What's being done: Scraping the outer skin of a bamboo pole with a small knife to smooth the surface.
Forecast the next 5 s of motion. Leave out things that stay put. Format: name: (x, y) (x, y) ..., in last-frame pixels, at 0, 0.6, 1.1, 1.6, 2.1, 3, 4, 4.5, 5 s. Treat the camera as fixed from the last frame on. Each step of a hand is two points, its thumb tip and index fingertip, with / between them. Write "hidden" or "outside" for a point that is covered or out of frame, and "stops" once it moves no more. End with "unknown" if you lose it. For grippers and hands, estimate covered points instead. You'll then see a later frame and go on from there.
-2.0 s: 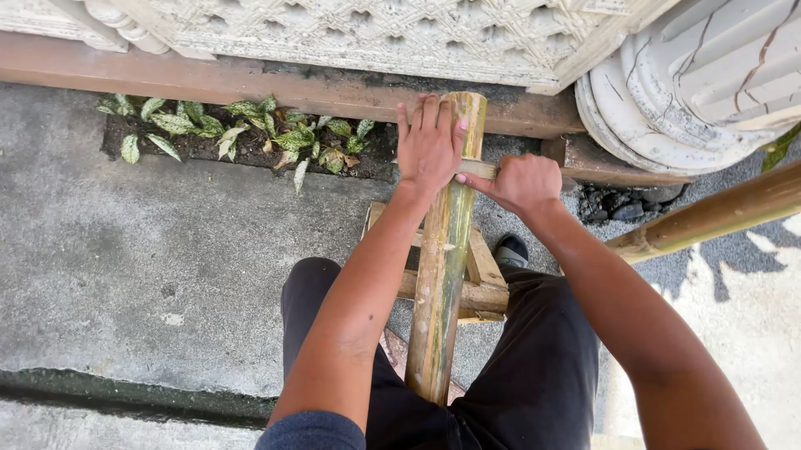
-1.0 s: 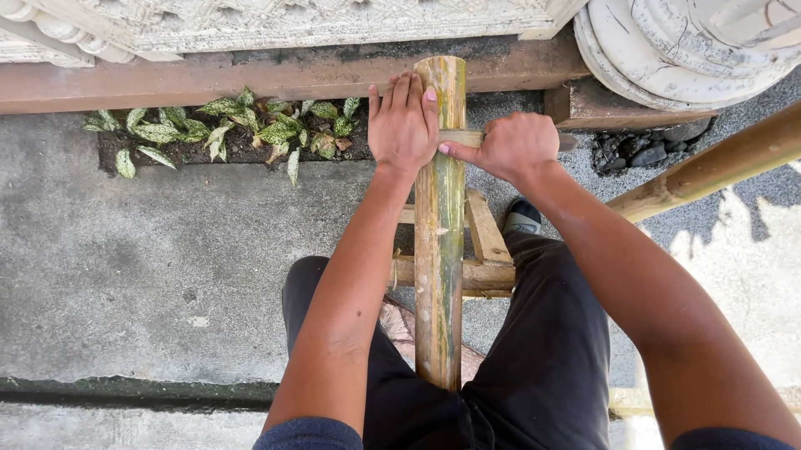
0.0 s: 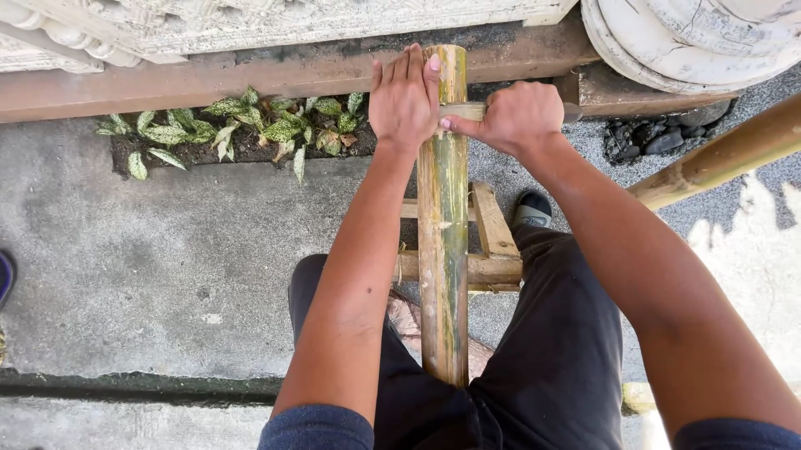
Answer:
small knife with a dark wooden handle: (477, 111) (473, 92) (471, 75) (472, 65) (487, 158) (476, 91) (478, 154) (480, 166) (477, 165)
left hand: (431, 61)/(413, 43) (429, 39)/(408, 22) (430, 21)/(413, 17) (433, 8)/(416, 23) (439, 112)/(414, 94) (429, 34)/(410, 38) (443, 111)/(423, 90) (436, 146)/(421, 120) (452, 180)/(408, 107)
right hand: (444, 127)/(510, 133) (440, 105)/(506, 114) (440, 89)/(497, 96) (444, 72)/(502, 92) (455, 171)/(512, 177) (447, 99)/(506, 117) (450, 166)/(500, 159) (446, 180)/(501, 177) (447, 178)/(501, 175)

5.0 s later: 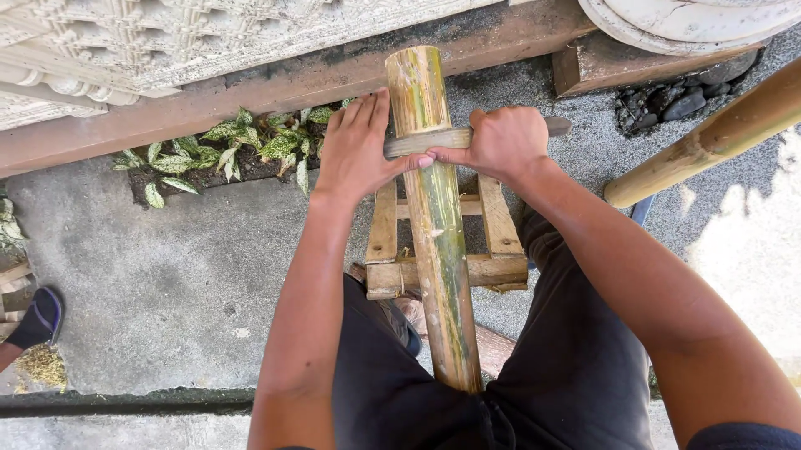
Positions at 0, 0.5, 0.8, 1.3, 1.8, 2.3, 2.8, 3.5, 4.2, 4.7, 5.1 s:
small knife with a dark wooden handle: (461, 139) (458, 136) (461, 130) (461, 130) (455, 111) (455, 89) (446, 62) (467, 140) (460, 99) (454, 77) (463, 112)
left hand: (434, 158)/(381, 90) (440, 144)/(392, 90) (424, 101)/(390, 78) (417, 94)/(390, 81) (409, 74)/(392, 81) (406, 50)/(387, 60) (400, 37)/(390, 55) (418, 100)/(400, 115) (410, 59)/(396, 96) (407, 46)/(391, 75) unknown
right hand: (430, 158)/(490, 146) (430, 148)/(489, 148) (427, 152)/(491, 142) (425, 151)/(487, 138) (423, 131)/(485, 122) (422, 109)/(481, 99) (413, 78)/(453, 55) (432, 159)/(496, 155) (430, 117)/(483, 105) unknown

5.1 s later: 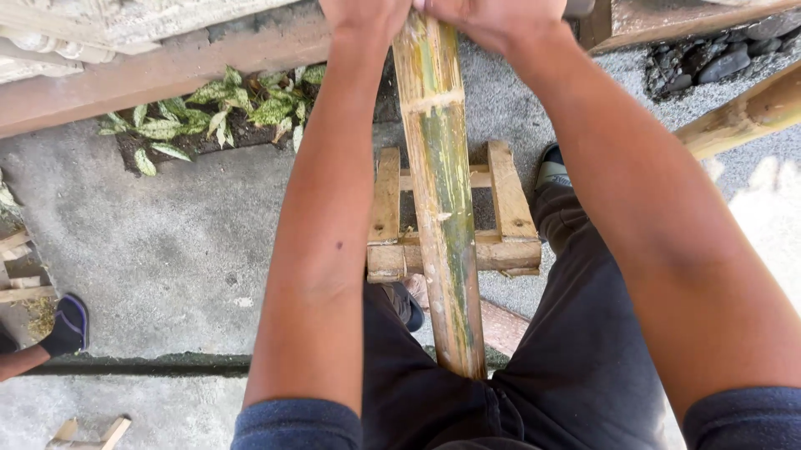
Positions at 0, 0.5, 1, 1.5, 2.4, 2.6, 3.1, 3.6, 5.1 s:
small knife with a dark wooden handle: (468, 59) (481, 120) (480, 106) (477, 102) (472, 77) (475, 94) (476, 87) (477, 58) hidden

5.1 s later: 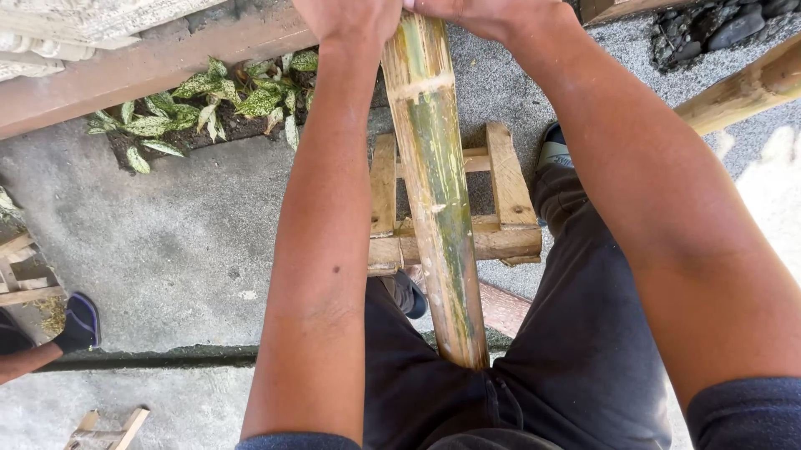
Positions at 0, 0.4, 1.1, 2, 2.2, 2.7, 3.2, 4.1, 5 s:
small knife with a dark wooden handle: hidden (463, 9) (470, 87) (471, 86) (463, 72) (463, 69) (460, 50) (462, 40) (459, 27)
right hand: (414, 8)/(433, 4) (420, 37)/(477, 27) (427, 117)/(495, 100) (432, 116)/(494, 99) (426, 100)/(488, 83) (426, 96)/(491, 79) (423, 76)/(491, 65) (425, 69)/(484, 49) (419, 60)/(482, 43)

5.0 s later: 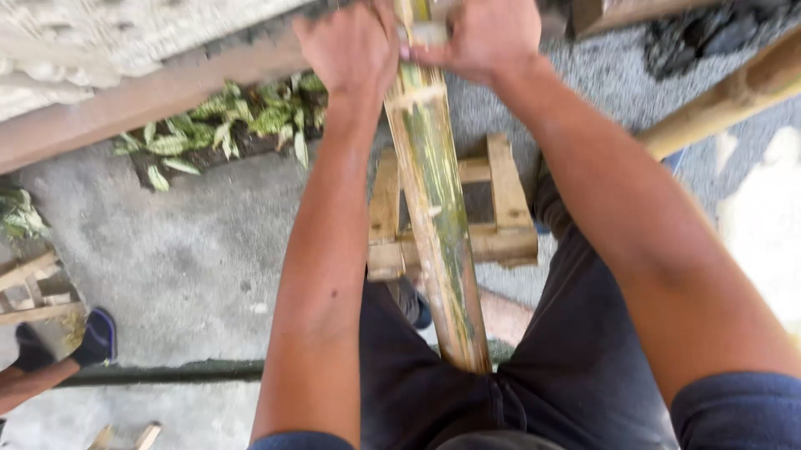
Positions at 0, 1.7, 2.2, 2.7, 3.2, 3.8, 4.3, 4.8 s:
small knife with a dark wooden handle: (442, 32) outside (453, 98) (456, 96) (455, 92) (449, 86) (450, 78) (446, 49)
left hand: outside/(369, 44) outside (390, 49)/(372, 73) (400, 46)/(374, 80) (399, 42)/(373, 76) (391, 32)/(369, 68) (388, 22)/(367, 63) (379, 3)/(366, 53)
right hand: (405, 64)/(466, 46) (402, 38)/(460, 29) (413, 122)/(476, 104) (416, 122)/(477, 106) (416, 117)/(476, 103) (409, 107)/(468, 91) (410, 99)/(471, 80) (407, 72)/(454, 54)

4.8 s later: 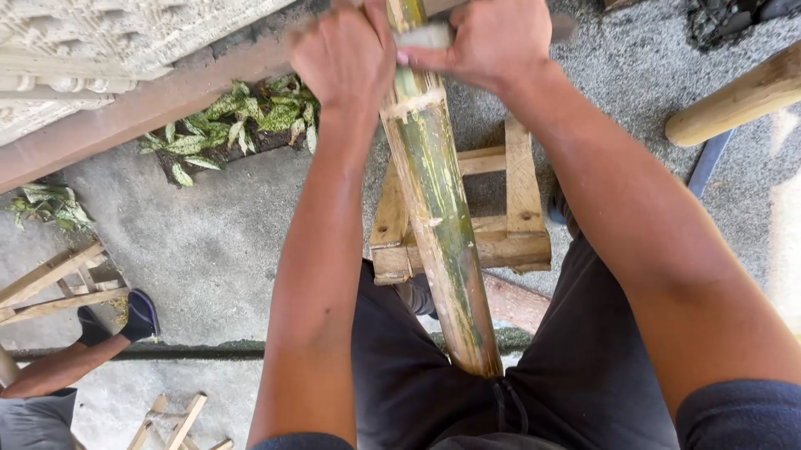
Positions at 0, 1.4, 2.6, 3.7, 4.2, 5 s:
small knife with a dark wooden handle: (444, 36) (462, 105) (455, 44) (447, 33) (444, 28) (472, 96)
left hand: outside/(361, 45) (395, 56)/(375, 79) outside/(367, 42) outside/(364, 35) outside/(368, 37) (404, 51)/(386, 82)
right hand: (403, 64)/(455, 40) (423, 130)/(487, 107) (418, 74)/(484, 51) (412, 58)/(471, 37) (413, 58)/(475, 34) (430, 123)/(499, 101)

